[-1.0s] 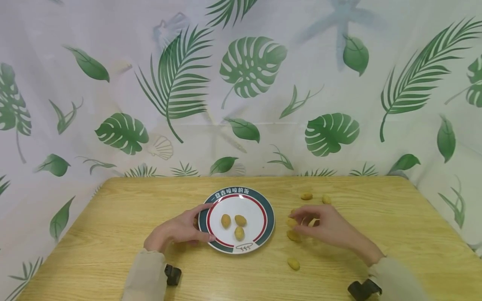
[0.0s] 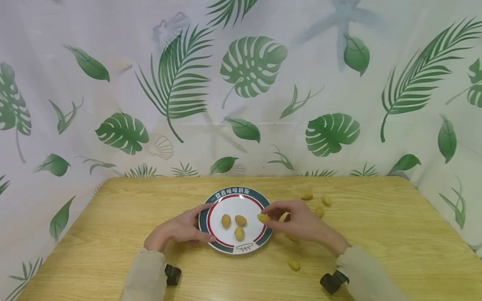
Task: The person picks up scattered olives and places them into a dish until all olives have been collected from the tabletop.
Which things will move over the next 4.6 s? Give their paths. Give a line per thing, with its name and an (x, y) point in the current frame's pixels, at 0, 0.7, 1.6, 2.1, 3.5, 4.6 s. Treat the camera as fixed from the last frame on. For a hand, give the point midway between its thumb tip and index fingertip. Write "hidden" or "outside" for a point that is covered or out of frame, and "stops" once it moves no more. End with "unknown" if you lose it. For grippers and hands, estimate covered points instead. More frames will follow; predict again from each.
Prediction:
yellow olive: (264, 218) (255, 222) (251, 227) stops
right hand: (268, 214) (262, 219) (258, 222) (260, 221) (292, 215) (297, 226)

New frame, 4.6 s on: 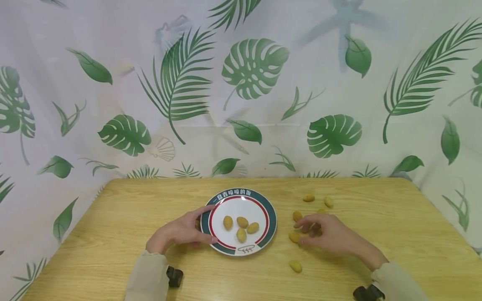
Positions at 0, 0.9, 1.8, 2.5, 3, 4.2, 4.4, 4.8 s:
yellow olive: (295, 237) (297, 237) (297, 231) (285, 214) (274, 209) (246, 206) (243, 207) (237, 210)
right hand: (299, 228) (299, 230) (299, 225) (289, 211) (280, 206) (253, 203) (250, 205) (244, 207)

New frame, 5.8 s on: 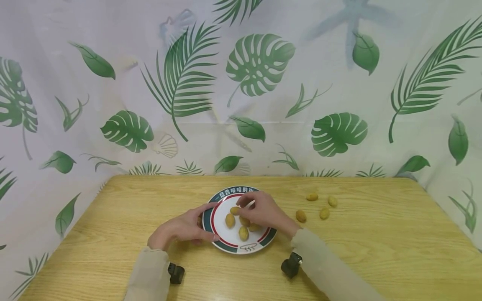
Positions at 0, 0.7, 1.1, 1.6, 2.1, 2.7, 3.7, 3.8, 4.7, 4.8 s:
brownish-yellow olive: (300, 216) (300, 216) (300, 216) (300, 216) (300, 216) (300, 216) (300, 215) (300, 215) (297, 209) (295, 207)
right hand: (244, 205) (253, 199) (261, 199) (271, 199) (285, 198) (301, 198) (302, 208) (302, 209) (299, 204) (297, 203)

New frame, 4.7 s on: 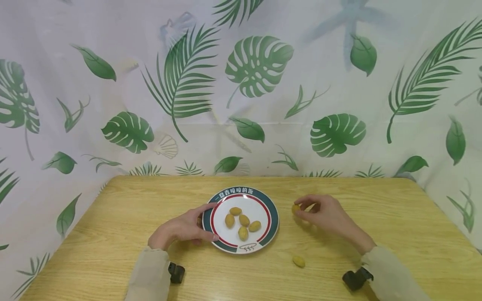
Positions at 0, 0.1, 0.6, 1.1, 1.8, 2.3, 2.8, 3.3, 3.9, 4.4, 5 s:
brownish-yellow olive: (296, 209) (294, 207) (279, 202) (267, 204) (257, 205) (253, 206) (252, 210) stops
right hand: (298, 204) (296, 203) (283, 199) (272, 201) (262, 202) (258, 202) (256, 206) (257, 206) (265, 204) (273, 204) (289, 210)

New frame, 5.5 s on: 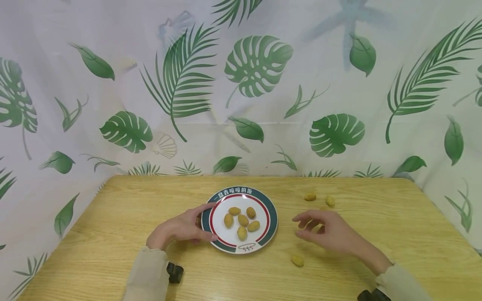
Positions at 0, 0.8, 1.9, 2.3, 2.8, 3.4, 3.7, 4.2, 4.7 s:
yellow olive: (297, 260) (297, 260) (298, 259) (299, 253) (294, 233) (280, 215) (273, 207) (262, 202) (251, 197)
right hand: (298, 221) (304, 239) (301, 251) (302, 244) (298, 227) (286, 210) (279, 205) (268, 199) (258, 195)

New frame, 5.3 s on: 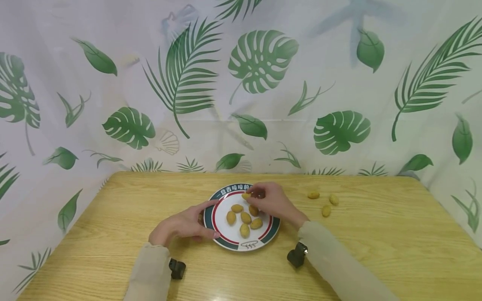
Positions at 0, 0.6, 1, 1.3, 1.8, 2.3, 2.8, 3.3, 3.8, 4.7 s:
right hand: (254, 193) (252, 197) (256, 193) (261, 193) (267, 193) (276, 193) (286, 194) (297, 197) (305, 199) (323, 201)

